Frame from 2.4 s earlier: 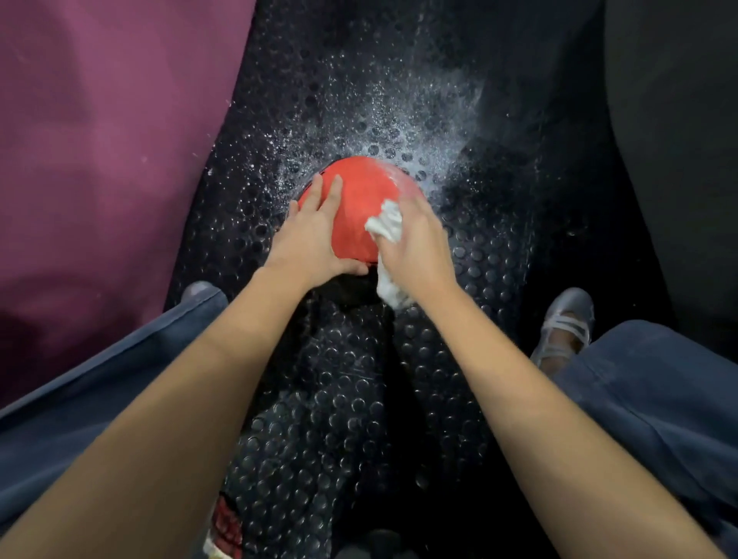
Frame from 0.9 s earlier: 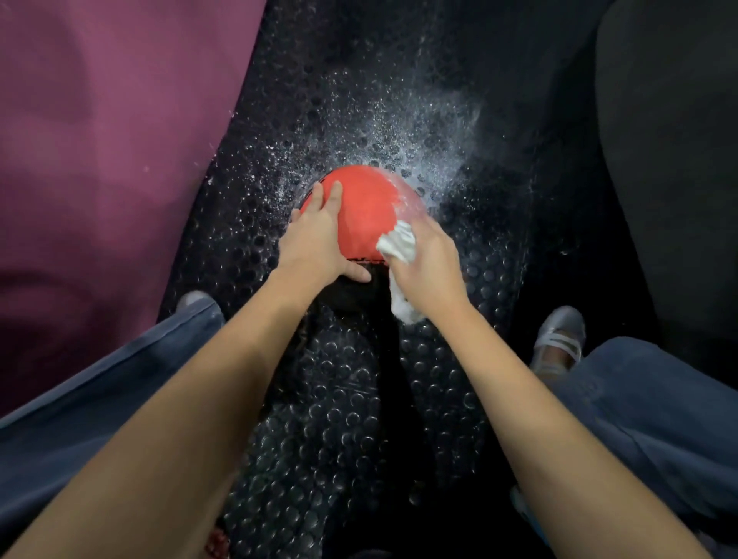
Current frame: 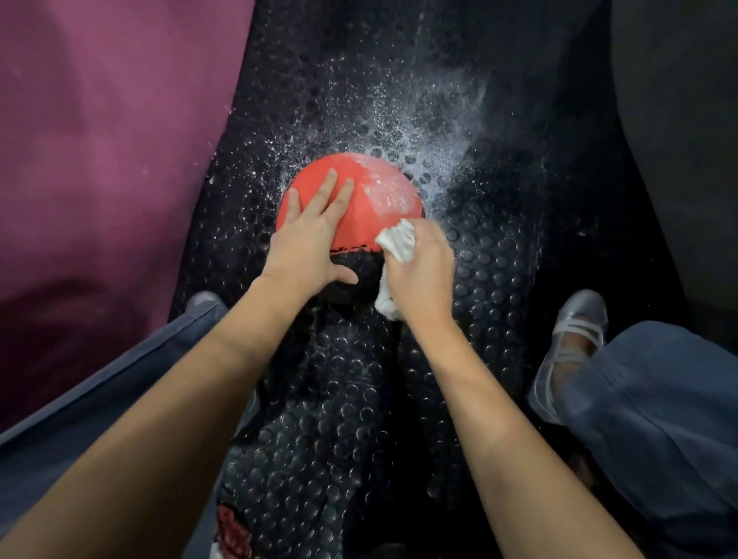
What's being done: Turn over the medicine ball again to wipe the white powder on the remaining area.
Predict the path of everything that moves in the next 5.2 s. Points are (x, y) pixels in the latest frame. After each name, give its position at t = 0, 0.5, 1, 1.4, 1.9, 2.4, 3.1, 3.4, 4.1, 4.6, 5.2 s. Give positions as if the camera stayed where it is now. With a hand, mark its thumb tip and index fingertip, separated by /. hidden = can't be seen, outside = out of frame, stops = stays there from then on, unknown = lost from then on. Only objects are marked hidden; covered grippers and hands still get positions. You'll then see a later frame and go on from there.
red and black medicine ball: (351, 226) (348, 226) (349, 228) (349, 234) (360, 244) (354, 244) (356, 243) (358, 244) (355, 246) (357, 260) (356, 273)
white cloth: (393, 260) (368, 258) (414, 239) (400, 279) (400, 267) (390, 282) (400, 230) (400, 252) (398, 235) (405, 228) (403, 221)
left hand: (355, 279)/(345, 173) (351, 279)/(338, 173) (336, 285)/(344, 180) (314, 193)/(316, 173) (347, 209)/(340, 185) (331, 221)/(326, 192) (343, 220)/(335, 192) (345, 222)/(340, 194) (341, 213)/(336, 187) (341, 228)/(337, 202) (345, 253)/(342, 225)
right hand: (390, 242)/(398, 227) (367, 250)/(371, 231) (408, 222)/(420, 209) (393, 272)/(402, 261) (391, 245)/(404, 222) (387, 270)/(394, 250) (394, 215)/(405, 210) (392, 232)/(399, 209) (387, 219)/(402, 206) (393, 207)/(405, 196) (388, 202)/(397, 201)

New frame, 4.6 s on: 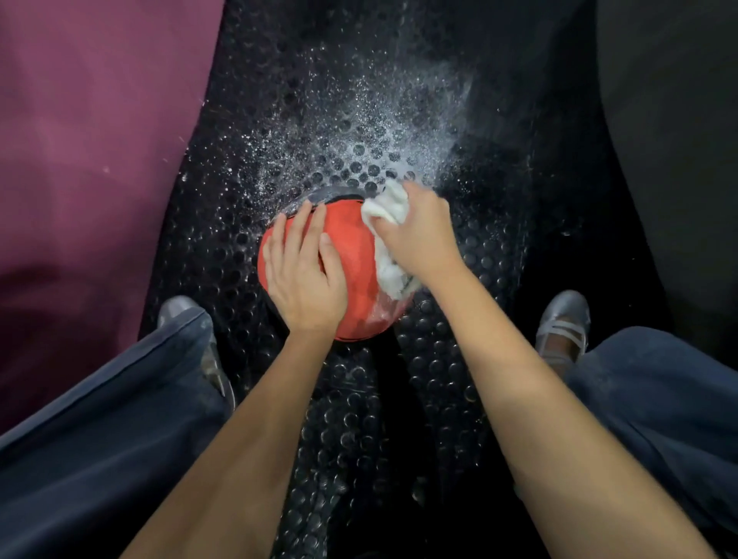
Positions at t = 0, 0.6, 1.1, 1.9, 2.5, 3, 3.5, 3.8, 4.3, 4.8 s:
red and black medicine ball: (338, 266) (337, 281) (334, 283) (334, 281) (336, 265) (328, 264) (341, 247) (335, 248) (335, 245) (324, 234)
white cloth: (387, 233) (385, 226) (410, 234) (412, 244) (397, 256) (384, 240) (395, 196) (389, 244) (383, 230) (367, 230)
left hand: (320, 234)/(316, 205) (325, 261)/(322, 229) (318, 261)/(318, 230) (316, 257)/(312, 223) (348, 251)/(345, 217) (333, 252)/(333, 217) (356, 232)/(365, 203) (344, 233)/(350, 201) (339, 223)/(342, 193) (313, 196)/(314, 167)
right hand: (374, 212)/(388, 200) (369, 206)/(378, 205) (390, 216)/(396, 208) (391, 222)/(402, 213) (376, 231)/(395, 226) (368, 217)/(388, 214) (383, 176)/(396, 169) (377, 223)/(394, 215) (375, 212)/(394, 201) (357, 215)/(374, 197)

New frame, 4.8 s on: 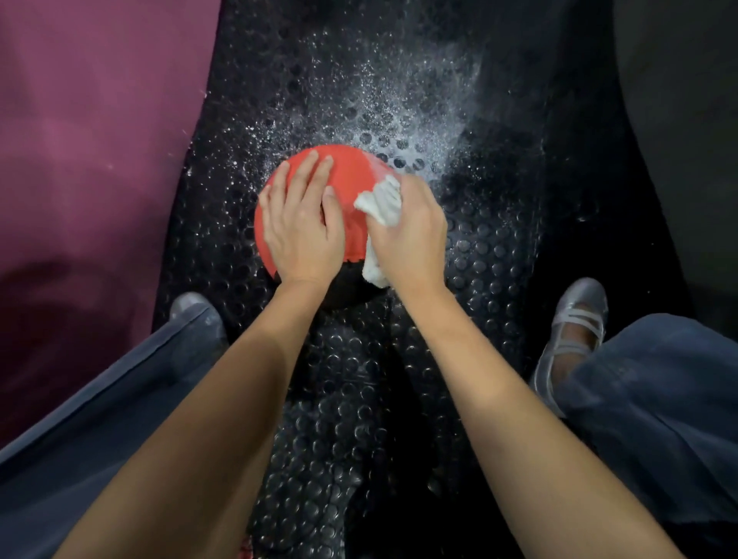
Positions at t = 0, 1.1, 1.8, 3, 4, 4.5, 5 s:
red and black medicine ball: (334, 226) (332, 220) (339, 223) (339, 231) (347, 238) (398, 218) (379, 203)
white cloth: (378, 221) (384, 244) (382, 210) (385, 227) (450, 232) (505, 231) (443, 208)
left hand: (323, 187)/(322, 156) (310, 180)/(309, 152) (335, 194)/(335, 164) (329, 204)/(330, 174) (367, 249)/(269, 230) (372, 195)/(325, 196) (330, 198)/(335, 142)
right hand: (368, 205)/(385, 187) (370, 229)/(385, 217) (370, 190)/(386, 176) (374, 207)/(390, 186) (435, 200)/(428, 209) (507, 192)/(499, 200) (461, 174)/(457, 183)

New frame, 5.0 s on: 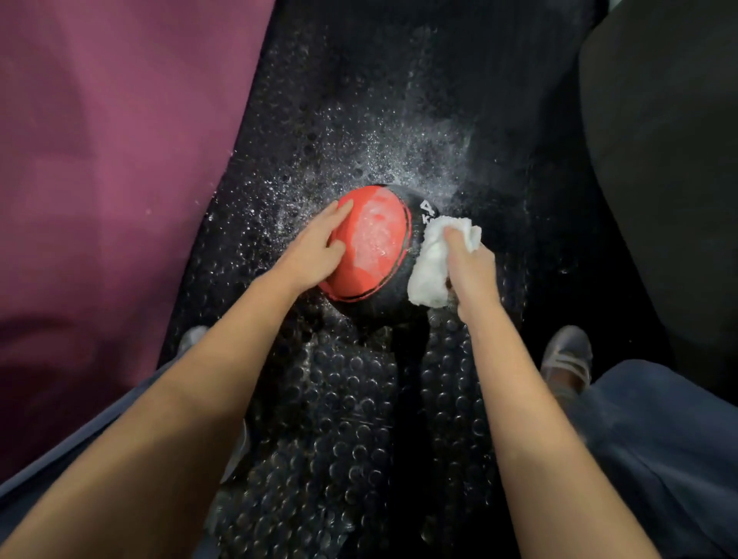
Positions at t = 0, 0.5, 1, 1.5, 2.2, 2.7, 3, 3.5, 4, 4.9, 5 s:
red and black medicine ball: (381, 251) (392, 271) (393, 279) (395, 280) (394, 276) (394, 271) (395, 263) (396, 261) (389, 255) stops
white cloth: (437, 258) (460, 287) (423, 222) (420, 230) (461, 254) (448, 248) (445, 227) (452, 256) (437, 280) (443, 287) (453, 257)
left hand: (338, 246)/(345, 200) (377, 330)/(371, 213) (399, 337)/(387, 218) (401, 335)/(391, 219) (397, 329)/(389, 214) (395, 322)/(374, 209) (402, 320)/(380, 210) (399, 315)/(372, 208) (392, 298)/(347, 200) (391, 296)/(349, 195) (385, 300)/(352, 198)
right hand: (452, 230)/(449, 237) (457, 253)/(463, 264) (404, 220)/(423, 204) (421, 219)/(418, 214) (454, 240)/(461, 242) (441, 237)/(448, 231) (443, 216)/(445, 210) (453, 245)/(458, 232) (439, 264)/(444, 260) (441, 271)/(457, 260) (452, 243)/(466, 230)

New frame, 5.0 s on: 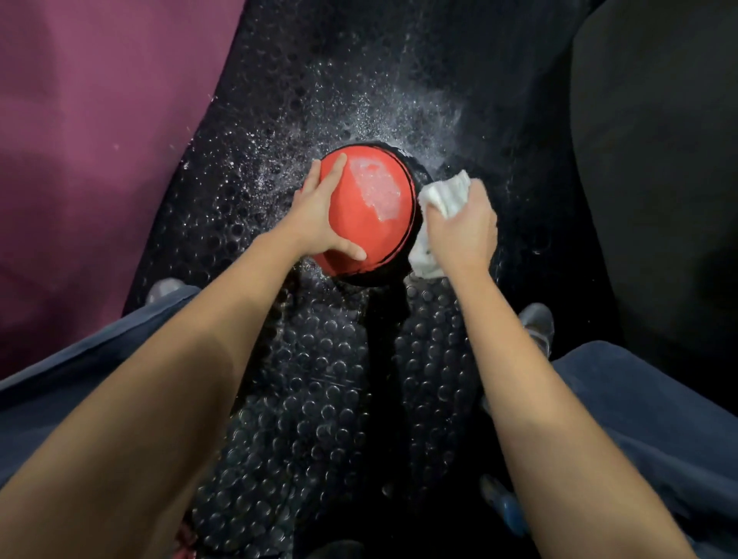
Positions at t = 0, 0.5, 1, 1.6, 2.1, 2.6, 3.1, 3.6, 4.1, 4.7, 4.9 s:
red and black medicine ball: (368, 213) (369, 226) (380, 228) (377, 224) (381, 225) (381, 225) (384, 222) (381, 221) (382, 220) (376, 215) (369, 214)
white cloth: (436, 218) (433, 237) (420, 189) (415, 189) (417, 195) (415, 204) (415, 209) (402, 217) (417, 226) (370, 235) (399, 225)
left hand: (366, 258)/(340, 151) (398, 272)/(331, 176) (422, 275)/(353, 182) (416, 264)/(351, 176) (390, 275)/(377, 168) (391, 273)/(372, 167) (391, 267)/(364, 166) (386, 256)/(365, 164) (393, 258)/(361, 163) (361, 268)/(354, 167) (368, 266)/(348, 165)
right hand: (436, 203)/(451, 192) (424, 219)/(435, 216) (409, 171)/(421, 165) (400, 170)/(416, 161) (408, 177)/(421, 173) (415, 185)/(427, 172) (414, 195)/(427, 184) (406, 200)/(420, 189) (421, 209)/(434, 203) (384, 218)/(389, 215) (404, 209)/(416, 207)

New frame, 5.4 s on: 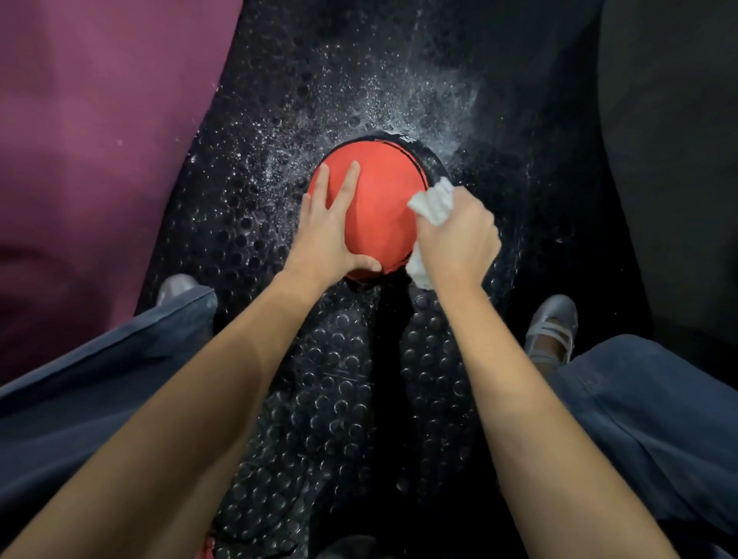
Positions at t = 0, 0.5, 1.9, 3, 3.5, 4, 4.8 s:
red and black medicine ball: (377, 206) (379, 203) (390, 209) (397, 235) (392, 235) (393, 242) (389, 237)
white cloth: (428, 222) (441, 215) (398, 235) (439, 218) (399, 216) (418, 189) (454, 222)
left hand: (379, 266)/(351, 159) (379, 263)/(361, 154) (403, 269)/(345, 174) (410, 280)/(370, 177) (412, 273)/(372, 185) (412, 295)/(365, 189) (399, 282)/(357, 185)
right hand: (431, 200)/(439, 206) (439, 191)/(452, 196) (407, 235)/(407, 215) (440, 201)/(446, 203) (408, 203)/(404, 195) (415, 173)/(424, 162) (448, 189)/(457, 191)

